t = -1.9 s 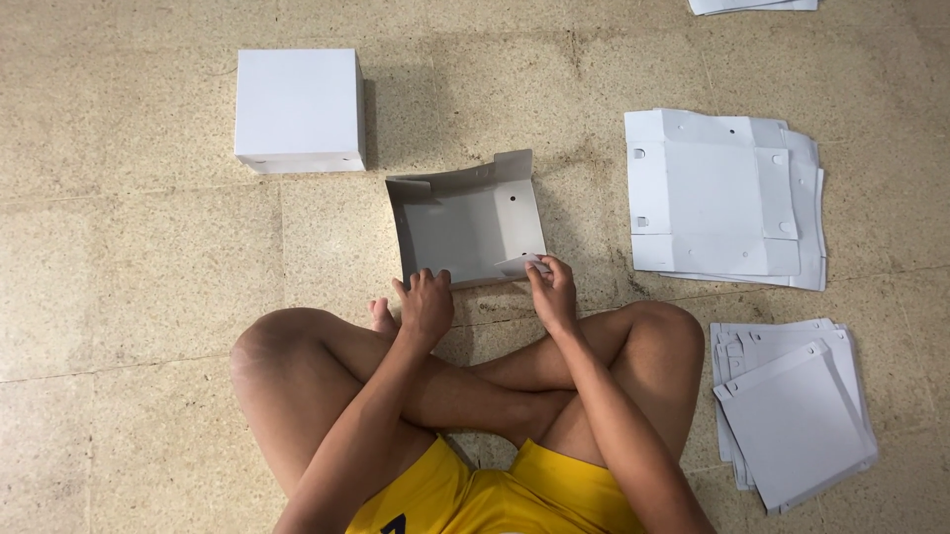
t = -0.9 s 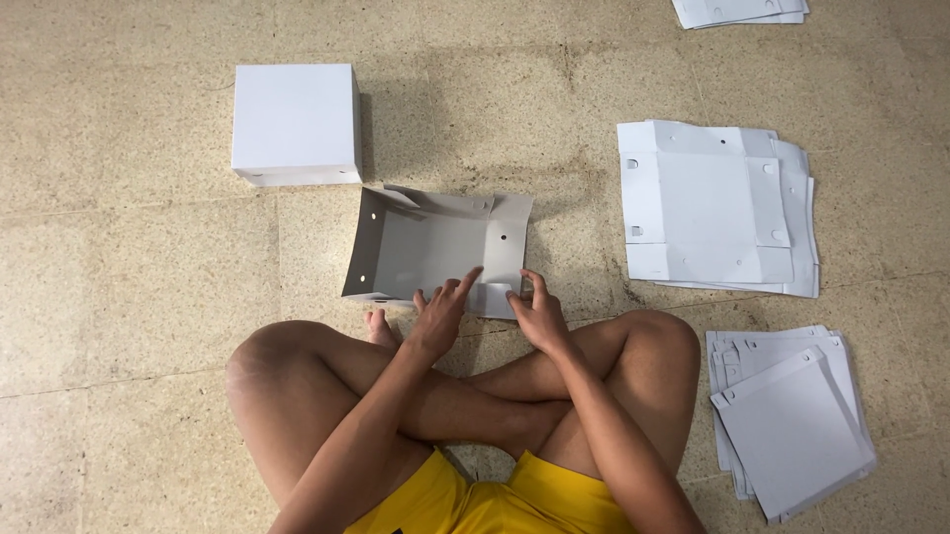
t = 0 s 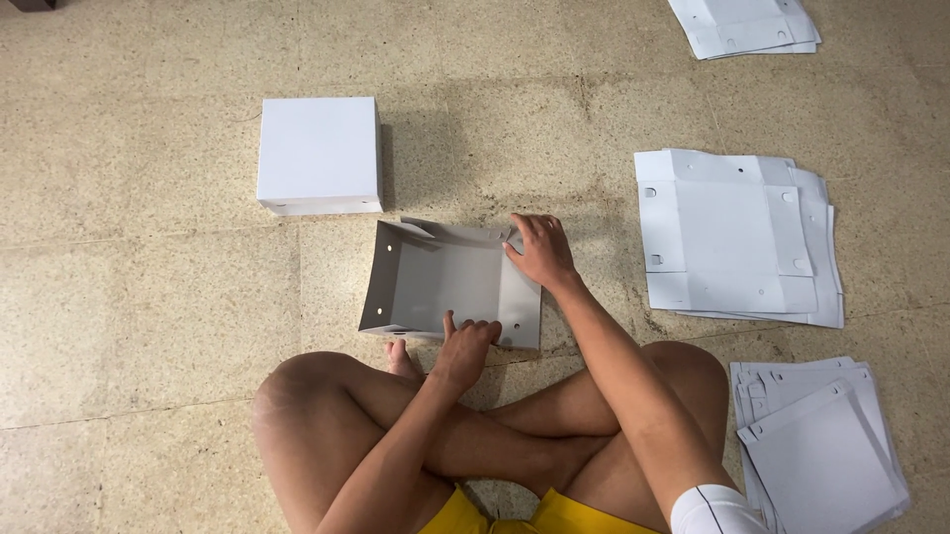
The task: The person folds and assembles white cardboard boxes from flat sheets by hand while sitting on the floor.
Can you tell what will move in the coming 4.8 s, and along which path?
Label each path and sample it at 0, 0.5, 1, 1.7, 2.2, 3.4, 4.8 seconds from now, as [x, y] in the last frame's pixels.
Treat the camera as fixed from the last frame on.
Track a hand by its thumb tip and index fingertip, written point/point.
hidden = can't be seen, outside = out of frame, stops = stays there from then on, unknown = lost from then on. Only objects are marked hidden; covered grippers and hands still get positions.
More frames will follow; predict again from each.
partly folded open cardboard box, white with grey inside: [453, 282] [454, 284] [474, 284] [507, 290] [504, 290] [497, 286] [472, 278]
left hand: [472, 347]/[488, 347] [473, 347]/[488, 347] [475, 343]/[487, 344] [499, 355]/[454, 298] [466, 354]/[442, 322] [465, 368]/[458, 361] [506, 358]/[503, 346]
right hand: [506, 244]/[512, 218] [507, 245]/[514, 236] [539, 264]/[543, 255] [580, 296]/[584, 304] [573, 302]/[589, 290] [555, 354]/[563, 328] [521, 326]/[533, 312]

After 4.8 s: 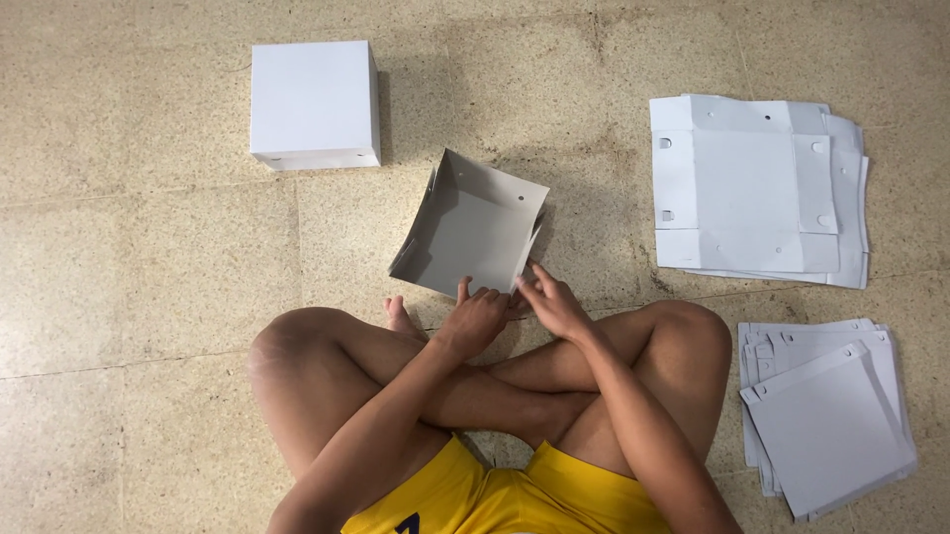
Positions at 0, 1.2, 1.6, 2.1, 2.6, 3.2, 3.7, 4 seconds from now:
partly folded open cardboard box, white with grey inside: [471, 233] [489, 217] [493, 215] [490, 231] [490, 225] [491, 223] [499, 211] [509, 235]
left hand: [505, 315]/[502, 302] [455, 289]/[469, 274] [459, 274]/[443, 258] [459, 283]/[454, 279] [462, 283]/[449, 269] [453, 288]/[450, 280] [483, 290]/[484, 283] [515, 324]/[509, 322]
right hand: [518, 282]/[532, 269] [543, 266]/[552, 240] [537, 268]/[549, 238] [534, 273]/[538, 255] [530, 270]/[548, 242] [533, 270]/[541, 245] [555, 251]/[597, 230] [522, 301]/[556, 279]

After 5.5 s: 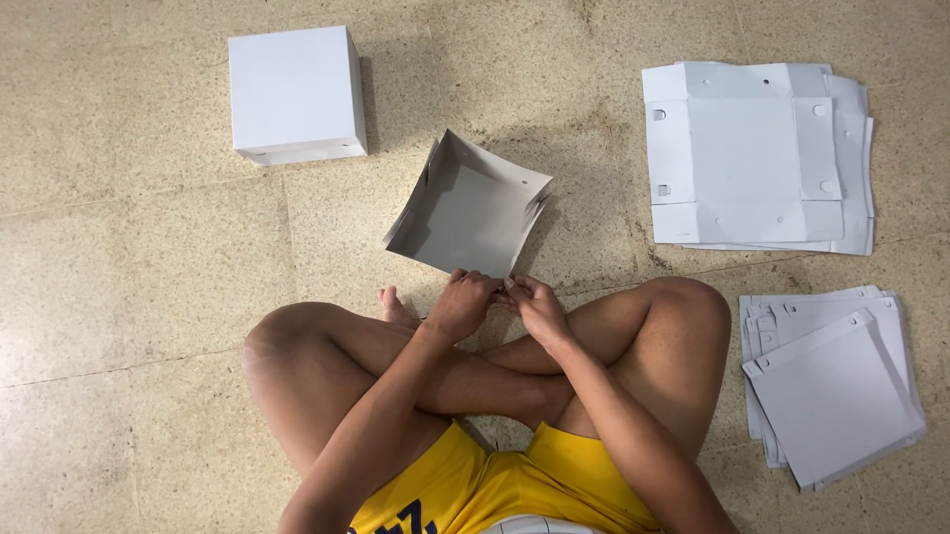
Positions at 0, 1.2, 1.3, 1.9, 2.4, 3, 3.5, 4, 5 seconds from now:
right hand: [503, 279]/[504, 279] [504, 280]/[501, 287] [504, 281]/[499, 288] [508, 281]/[502, 282] [509, 278]/[502, 284] [509, 276]/[502, 285] [511, 277]/[505, 283] [511, 275]/[502, 287] [509, 290]/[509, 305]

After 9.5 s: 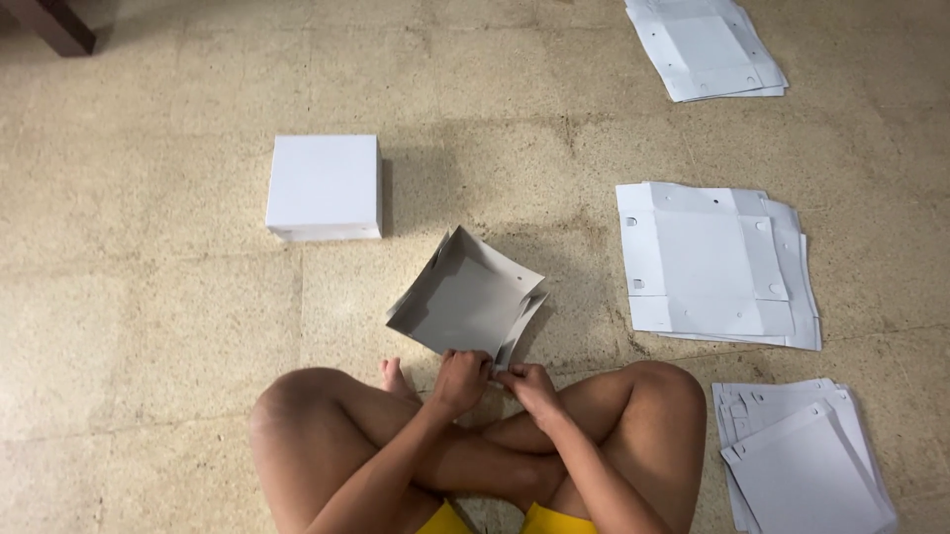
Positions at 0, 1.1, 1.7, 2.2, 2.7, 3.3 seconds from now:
left hand: [488, 363]/[488, 367] [484, 368]/[493, 364] [490, 359]/[496, 360] [487, 353]/[494, 344] [505, 367]/[494, 368] [492, 382]/[491, 379]
right hand: [497, 373]/[501, 386] [497, 362]/[502, 375] [499, 362]/[508, 365] [503, 366]/[501, 359] [509, 378]/[500, 371] [542, 329]/[540, 301]

